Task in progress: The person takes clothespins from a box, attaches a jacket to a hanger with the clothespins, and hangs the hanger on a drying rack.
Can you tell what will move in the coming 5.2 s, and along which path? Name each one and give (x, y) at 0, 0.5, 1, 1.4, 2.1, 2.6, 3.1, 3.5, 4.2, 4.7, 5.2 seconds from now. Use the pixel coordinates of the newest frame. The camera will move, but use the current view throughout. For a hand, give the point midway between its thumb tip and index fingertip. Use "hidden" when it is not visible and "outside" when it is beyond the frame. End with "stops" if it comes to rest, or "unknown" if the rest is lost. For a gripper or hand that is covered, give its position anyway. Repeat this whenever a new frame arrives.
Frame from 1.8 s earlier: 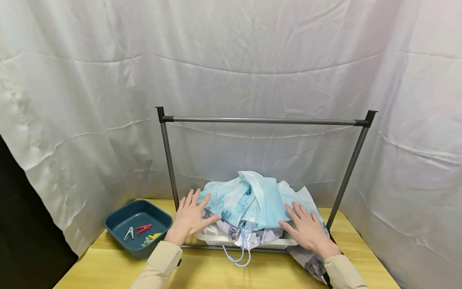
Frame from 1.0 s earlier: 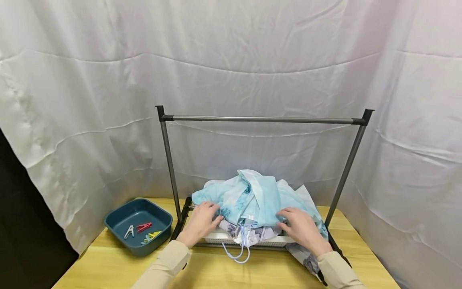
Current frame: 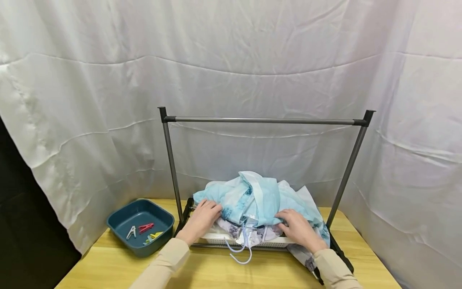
light blue jacket on a hanger: (251, 201) (250, 189) (250, 185) stops
yellow clothespin: (156, 235) (156, 235) (156, 235) (156, 235) (156, 235) (156, 235) (156, 235) (156, 235) (159, 233) (160, 229) (157, 222)
left hand: (222, 214) (225, 191) (215, 183) (215, 184) (209, 183) (187, 200) (171, 216) (160, 226) (158, 233) (158, 232) (158, 221)
right hand: (276, 220) (283, 197) (286, 183) (288, 187) (293, 188) stops

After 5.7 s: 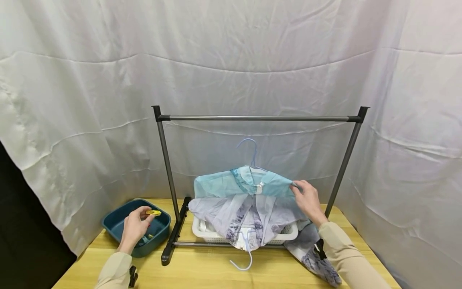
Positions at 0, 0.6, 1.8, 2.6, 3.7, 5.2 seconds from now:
yellow clothespin: (153, 213) (157, 196) (187, 178) (209, 172) (227, 166) (229, 166)
left hand: (154, 212) (156, 196) (187, 178) (210, 173) (227, 165) (223, 172)

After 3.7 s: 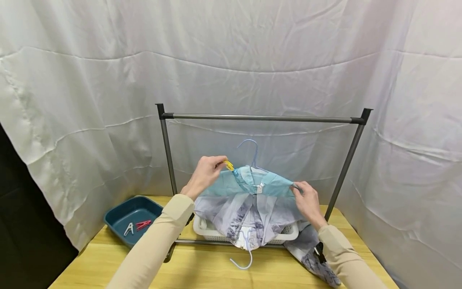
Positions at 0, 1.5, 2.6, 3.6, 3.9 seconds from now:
left hand: (229, 164) (225, 171) (218, 175) (217, 174) (211, 173)
right hand: (292, 186) (293, 187) (295, 184) (303, 183) (304, 184)

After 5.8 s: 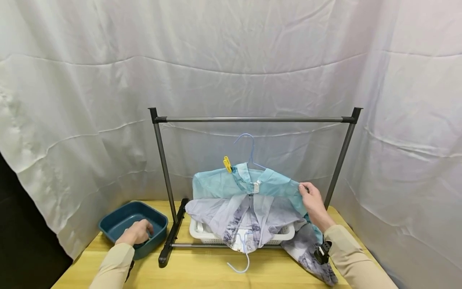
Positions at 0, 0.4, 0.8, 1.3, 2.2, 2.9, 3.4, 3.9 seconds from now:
yellow clothespin: (148, 236) (150, 234) (151, 232) (148, 220) (176, 200) (206, 186) (227, 177) (241, 171)

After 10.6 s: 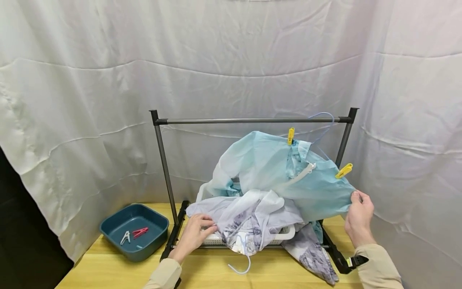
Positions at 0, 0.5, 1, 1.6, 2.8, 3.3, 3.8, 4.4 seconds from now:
light blue jacket on a hanger: (289, 174) (296, 171) (299, 172) (297, 174) stops
right hand: (356, 189) (371, 192) (370, 193) (357, 188) (354, 188) (295, 212) (281, 223) (281, 217)

